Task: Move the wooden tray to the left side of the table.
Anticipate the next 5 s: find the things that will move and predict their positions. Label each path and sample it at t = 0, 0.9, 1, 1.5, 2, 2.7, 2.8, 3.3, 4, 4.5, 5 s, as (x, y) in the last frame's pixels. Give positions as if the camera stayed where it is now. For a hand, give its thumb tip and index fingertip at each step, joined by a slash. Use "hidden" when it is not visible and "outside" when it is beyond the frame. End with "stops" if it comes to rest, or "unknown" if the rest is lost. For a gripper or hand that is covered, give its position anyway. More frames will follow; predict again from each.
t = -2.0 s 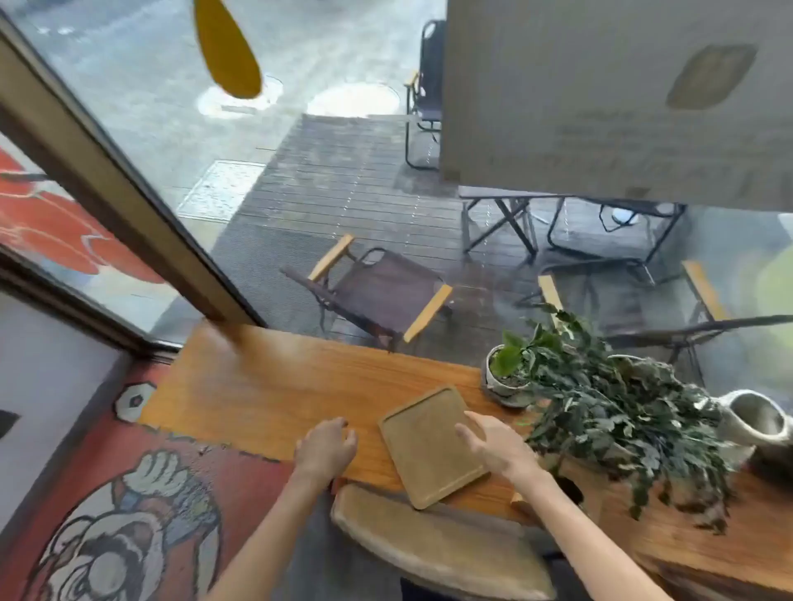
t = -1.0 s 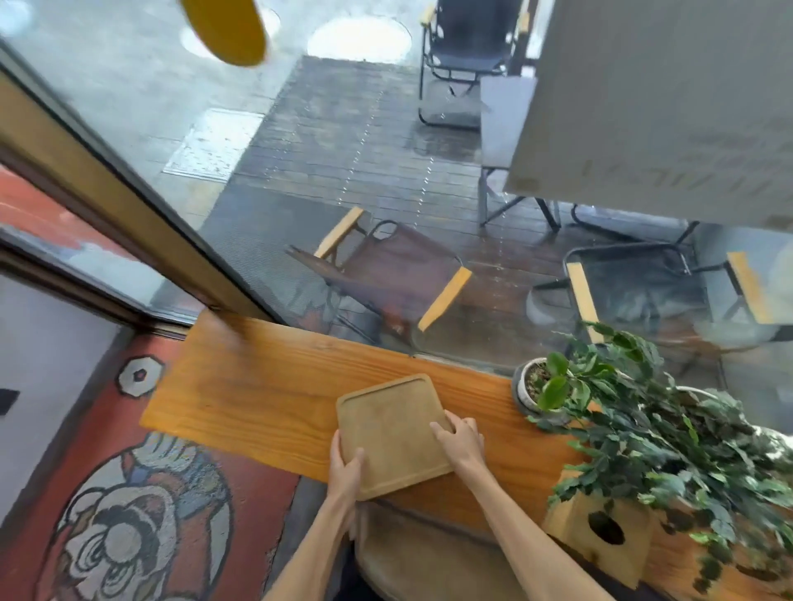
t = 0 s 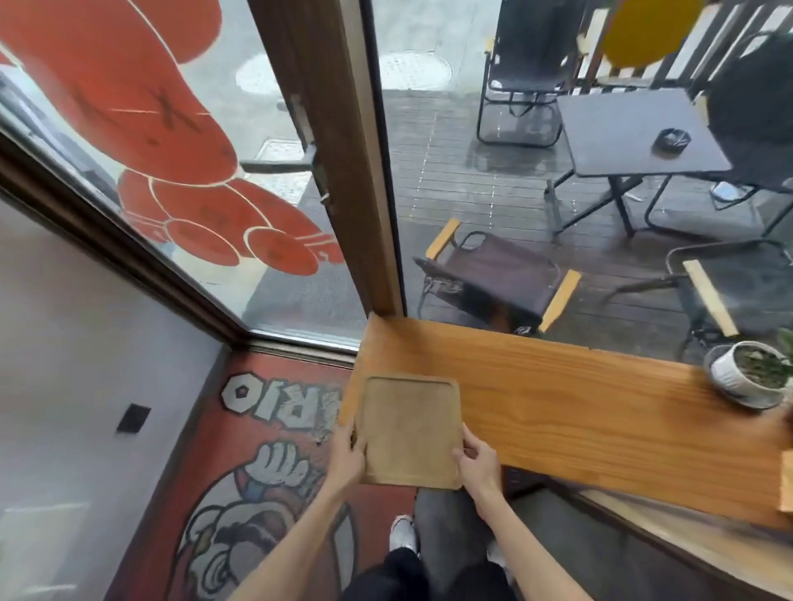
square wooden tray: (411, 431) (443, 359) stops
left hand: (363, 438)/(354, 416) (419, 360)/(398, 347) (418, 363)/(400, 346) (412, 411)/(410, 384) (403, 399)/(408, 379) (398, 398)/(407, 379) (399, 399)/(407, 380) (398, 402)/(407, 380) (399, 402)/(408, 379) (399, 399)/(410, 377) (407, 400)/(401, 403)
right hand: (458, 454)/(462, 425) (478, 377)/(489, 360) (476, 376)/(490, 360) (464, 411)/(469, 389) (468, 407)/(470, 391) (469, 411)/(470, 394) (468, 410)/(470, 393) (469, 408)/(471, 392) (470, 410)/(472, 393) (468, 410)/(469, 390) (520, 415)/(522, 434)

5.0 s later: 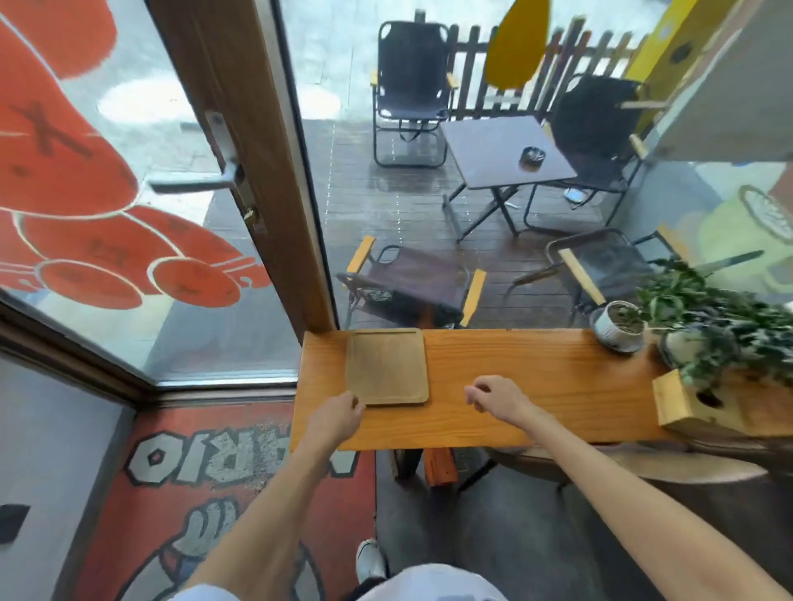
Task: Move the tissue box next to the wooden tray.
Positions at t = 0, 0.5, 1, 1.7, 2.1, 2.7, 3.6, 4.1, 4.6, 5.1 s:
wooden tissue box with oval hole: (700, 403) (700, 403) (700, 403) (670, 385) (508, 383) (335, 424) (312, 343) (314, 341) stops
left hand: (363, 401)/(357, 407) (562, 391)/(552, 391) (682, 400)/(656, 401) (675, 393)/(656, 384) (512, 395)/(501, 387) (324, 448)/(320, 433) (298, 343)/(299, 334) (308, 333)/(306, 332) stops
right hand: (467, 390)/(471, 407) (720, 438)/(708, 436) (766, 413)/(763, 417) (700, 384)/(695, 383) (536, 385)/(526, 362) (364, 434)/(352, 399) (324, 348)/(337, 334) (412, 365)/(436, 354) (416, 371)/(431, 356) (416, 371)/(430, 356)

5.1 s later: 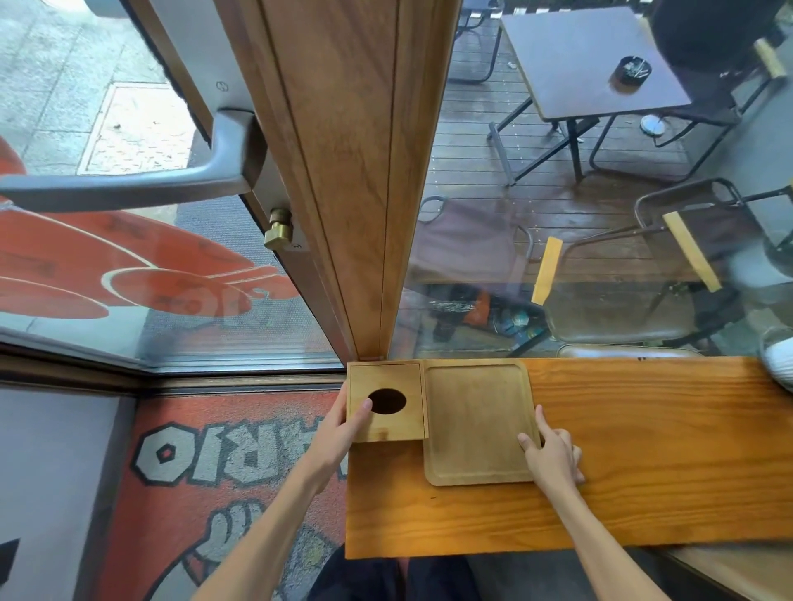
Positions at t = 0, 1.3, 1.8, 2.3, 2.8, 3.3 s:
left hand: (376, 398)/(366, 377) (372, 399)/(366, 375) (370, 401)/(365, 377) (373, 400)/(365, 379) (403, 455)/(381, 403) (404, 476)/(401, 422)
right hand: (522, 434)/(538, 406) (523, 434)/(539, 405) (524, 434)/(539, 405) (525, 429)/(539, 405) (489, 496)/(502, 450) (489, 504)/(497, 472)

